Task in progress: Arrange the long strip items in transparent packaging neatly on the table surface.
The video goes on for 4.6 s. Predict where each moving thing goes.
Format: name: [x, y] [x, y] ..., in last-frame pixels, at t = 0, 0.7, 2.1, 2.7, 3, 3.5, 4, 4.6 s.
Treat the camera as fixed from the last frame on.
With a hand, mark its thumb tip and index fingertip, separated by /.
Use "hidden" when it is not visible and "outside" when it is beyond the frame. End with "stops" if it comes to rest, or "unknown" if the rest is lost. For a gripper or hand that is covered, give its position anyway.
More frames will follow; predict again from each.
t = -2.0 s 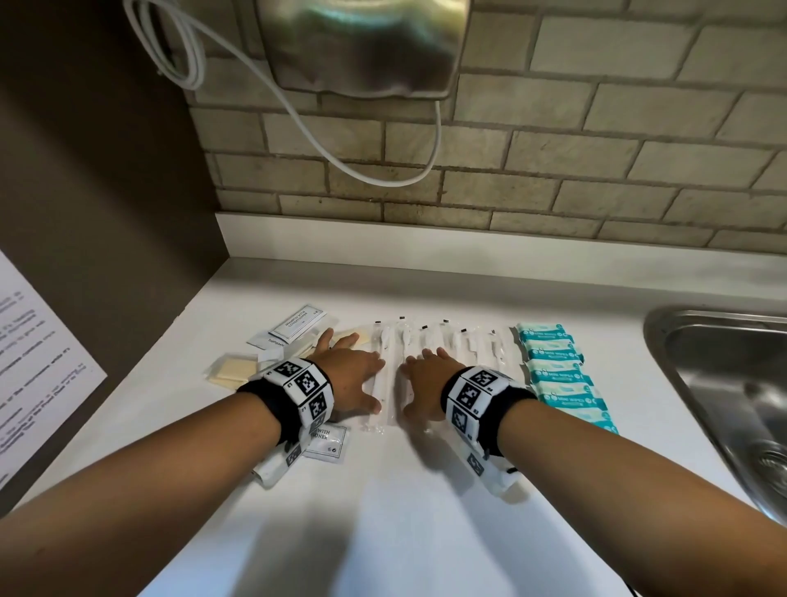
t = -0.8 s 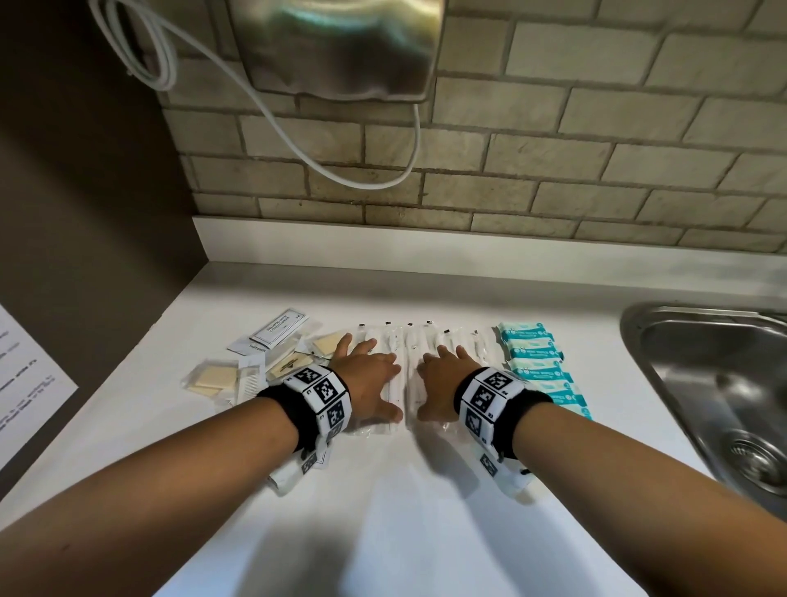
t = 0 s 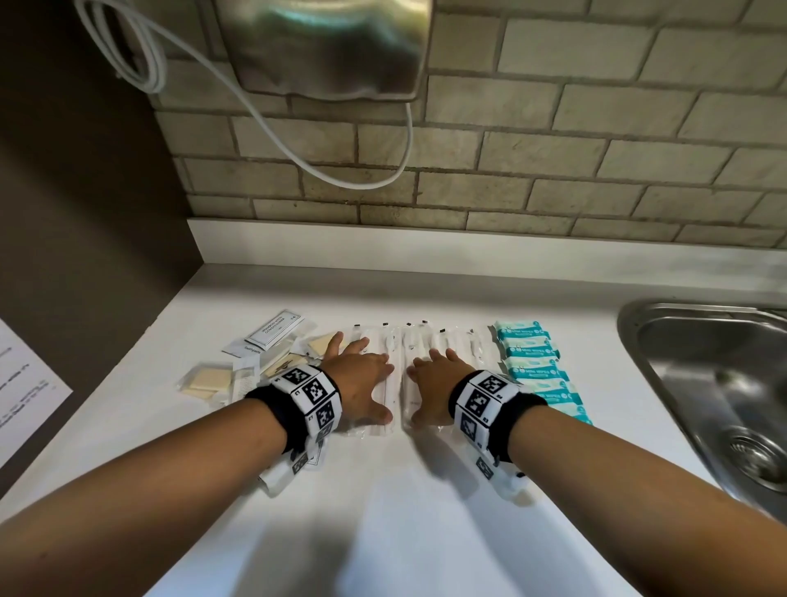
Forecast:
long strip in clear wrapper: [390, 374] [398, 351] [398, 351] [398, 351] [398, 351] hidden hidden hidden
long strip in clear wrapper: [449, 345] [489, 379] [480, 374] [478, 371] [478, 371] [499, 389] stops
left hand: [397, 413]/[393, 361] [481, 412]/[468, 369] [449, 415]/[441, 368] [452, 413]/[443, 365] [452, 413]/[443, 366] [484, 367]/[474, 330] [528, 328]/[523, 309] [534, 334]/[537, 328]
right hand: [408, 418]/[412, 373] [497, 425]/[490, 377] [466, 417]/[458, 380] [463, 416]/[460, 380] [464, 420]/[460, 378] [497, 420]/[479, 346] [565, 440]/[533, 348] [564, 436]/[531, 360]

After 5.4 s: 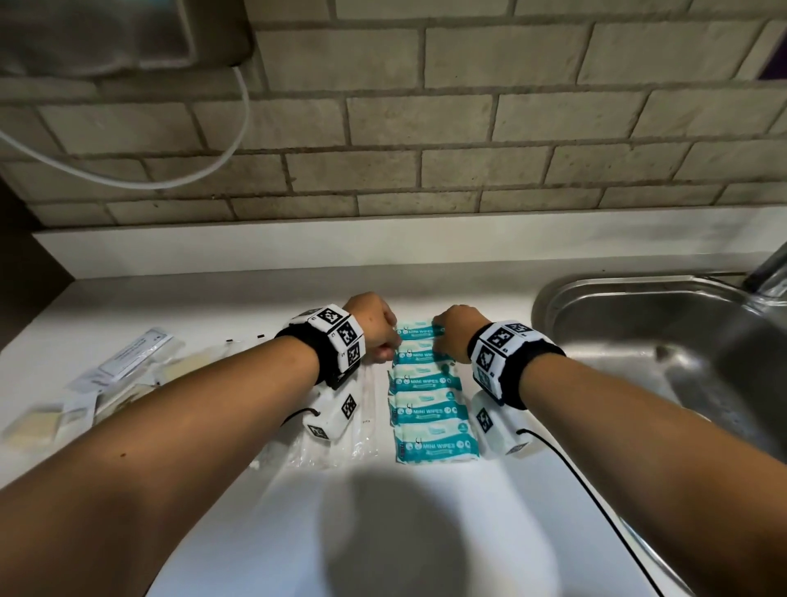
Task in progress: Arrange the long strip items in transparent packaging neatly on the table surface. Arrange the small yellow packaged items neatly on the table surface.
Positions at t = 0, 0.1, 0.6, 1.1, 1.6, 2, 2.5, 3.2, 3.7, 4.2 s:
yellow soap packets in clear wrap: [191, 366] [191, 366] [191, 366] [191, 366] [191, 366] [191, 366] [191, 366] [191, 366] [156, 369] hidden
left hand: [400, 348]/[397, 334] [403, 348]/[399, 332] [403, 358]/[392, 361] [401, 390]/[397, 382] [404, 375]/[399, 368] [415, 371]/[412, 334] [409, 365]/[413, 347] [143, 394]/[146, 384] [103, 451]/[122, 403] [80, 395]/[93, 405]
right hand: [435, 346]/[442, 338] [437, 346]/[442, 337] [431, 364]/[454, 361] [445, 405]/[463, 394] [438, 405]/[456, 384] [430, 470]/[406, 403] [427, 467]/[403, 399] [218, 381]/[228, 361] [158, 380]/[165, 369] [108, 381]/[118, 379]

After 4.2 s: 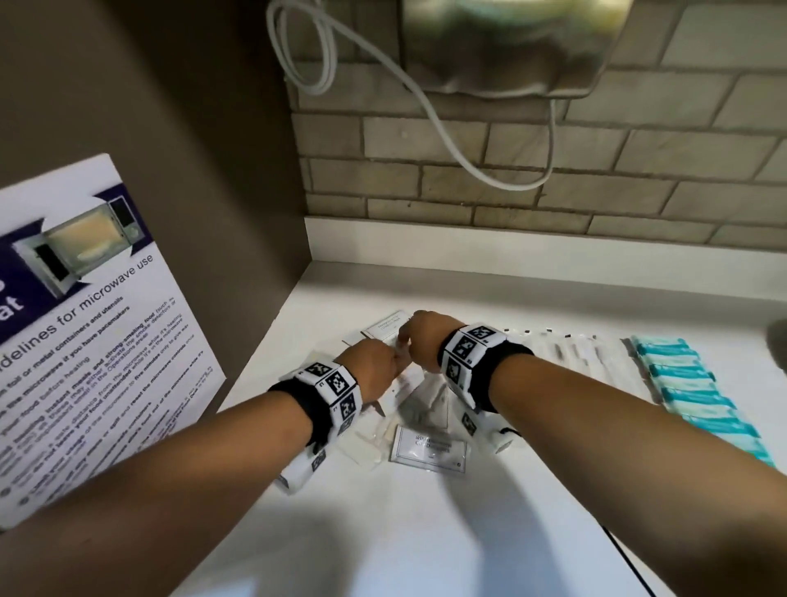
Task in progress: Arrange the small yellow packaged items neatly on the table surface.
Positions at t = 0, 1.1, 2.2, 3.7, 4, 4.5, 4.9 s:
yellow soap packets in clear wrap: hidden [401, 341] [397, 306] [346, 317] [343, 316] [345, 323] [340, 340]
wrapped yellow soap bar: hidden [399, 438] [399, 438] [399, 438] [396, 438] [390, 438] [365, 336]
left hand: [396, 355]/[388, 365] [398, 316]/[395, 322] [371, 314]/[382, 319] [328, 312]/[345, 298] [325, 310]/[342, 297] [329, 314]/[345, 301] [324, 331]/[343, 321]
right hand: [417, 346]/[409, 346] [415, 328]/[407, 326] [410, 298]/[405, 297] [412, 373]/[403, 334] [411, 446]/[416, 423] [415, 455]/[413, 424] [386, 332]/[387, 329]

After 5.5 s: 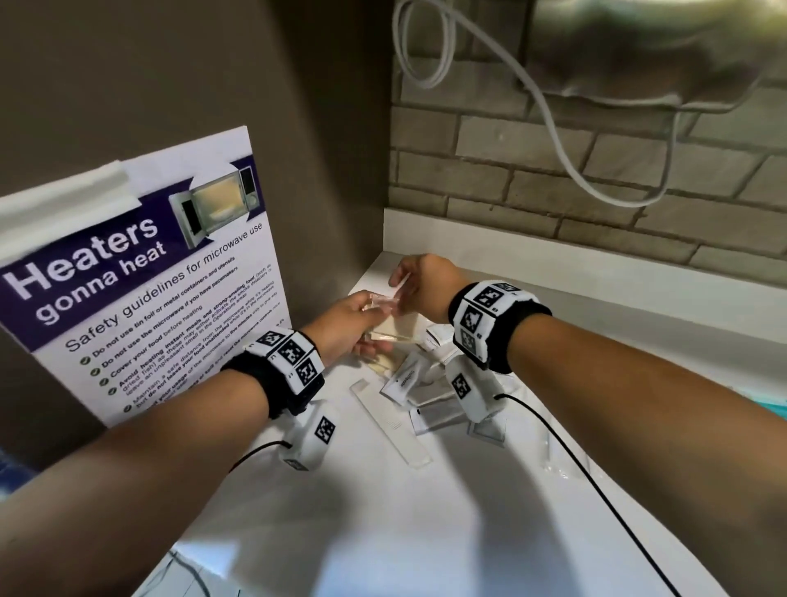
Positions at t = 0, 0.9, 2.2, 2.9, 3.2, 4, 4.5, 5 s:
yellow soap packets in clear wrap: [386, 330] [361, 306] [486, 367] [565, 520] [569, 539] [577, 538] [571, 545] [575, 546]
left hand: [389, 306]/[394, 307] [343, 297]/[352, 285] [477, 368]/[489, 343] [558, 545]/[561, 504] [563, 569]/[562, 522] [557, 551]/[559, 518] [556, 566]/[554, 520] [559, 569]/[559, 546]
right hand: [394, 314]/[393, 287] [382, 367]/[392, 362] [487, 388]/[509, 322] [582, 573]/[593, 535] [587, 596]/[592, 554] [582, 588]/[590, 540] [594, 596]/[579, 547] outside/[584, 560]

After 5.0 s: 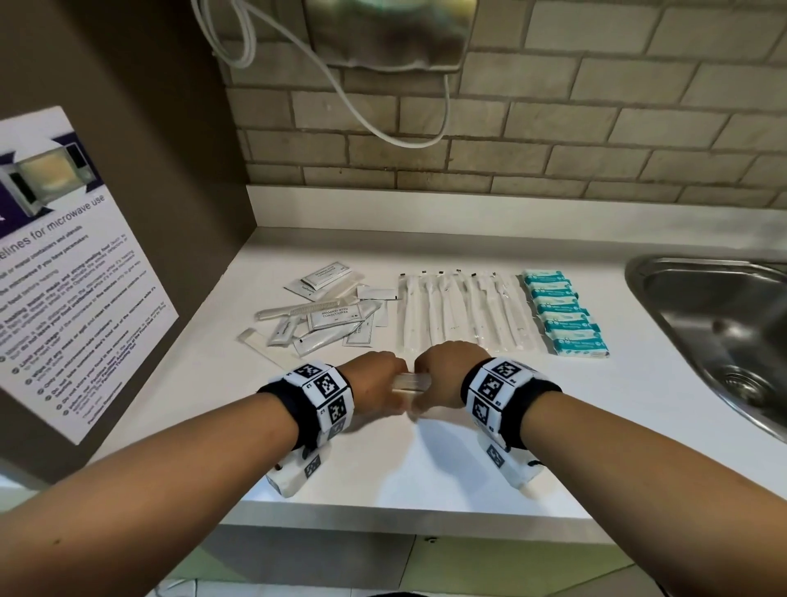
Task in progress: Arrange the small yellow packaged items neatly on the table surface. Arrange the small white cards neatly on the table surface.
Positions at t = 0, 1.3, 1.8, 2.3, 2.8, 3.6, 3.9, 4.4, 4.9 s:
yellow soap packets in clear wrap: [412, 384] [381, 266] [343, 272] [349, 274] [364, 274] stops
white printed sachet card: [326, 275] [326, 275] [326, 275] [326, 275] [326, 275] hidden hidden [302, 267] [296, 269]
white printed sachet card: [360, 331] [356, 330] [292, 322] [293, 320] [293, 320] [293, 320] [293, 320] [292, 320] [295, 308]
left hand: [406, 404]/[403, 389] [362, 328]/[384, 299] [301, 325]/[319, 294] [344, 285]/[350, 257] [358, 279]/[353, 269] [363, 267]/[350, 270] [364, 267]/[350, 269] [283, 259]/[290, 245] [281, 278]/[276, 253]
right hand: [409, 415]/[420, 392] [382, 276]/[396, 265] [348, 284]/[362, 273] [353, 285]/[365, 278] [363, 281]/[376, 255] [366, 272]/[378, 255] [361, 266]/[375, 266] [283, 315]/[306, 308] [304, 320]/[310, 307]

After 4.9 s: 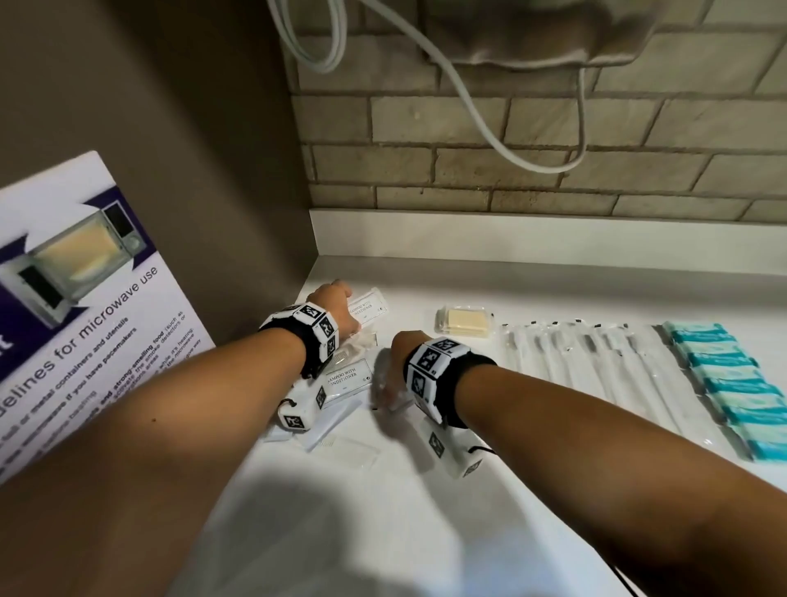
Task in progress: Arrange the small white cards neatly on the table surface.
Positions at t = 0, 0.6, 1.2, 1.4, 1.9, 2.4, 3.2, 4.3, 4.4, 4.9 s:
white printed sachet card: [365, 308] [355, 296] [407, 308] [419, 317] [431, 312] [339, 294] [301, 273] [309, 272] [307, 274] [335, 287]
white printed sachet card: [382, 379] [397, 313] [438, 279] [467, 281] [430, 288] hidden hidden hidden hidden hidden
white printed sachet card: [348, 378] [348, 378] [348, 378] [348, 378] [348, 378] [348, 378] [343, 390] [355, 328] [355, 324] [391, 337]
left hand: [355, 328]/[347, 296] [347, 298]/[346, 291] [395, 307]/[406, 294] [401, 318]/[412, 305] [399, 310]/[409, 282] [311, 267]/[318, 262] [271, 259]/[278, 256] [282, 265]/[289, 255] [277, 266]/[282, 249] [316, 294]/[306, 261]
right hand: [393, 394]/[395, 372] [406, 312]/[416, 306] [449, 295]/[448, 286] [470, 284]/[478, 265] [437, 294]/[420, 278] [372, 302]/[377, 272] [349, 389]/[326, 364] [367, 324]/[364, 306] [367, 322]/[368, 311] [403, 345]/[398, 320]

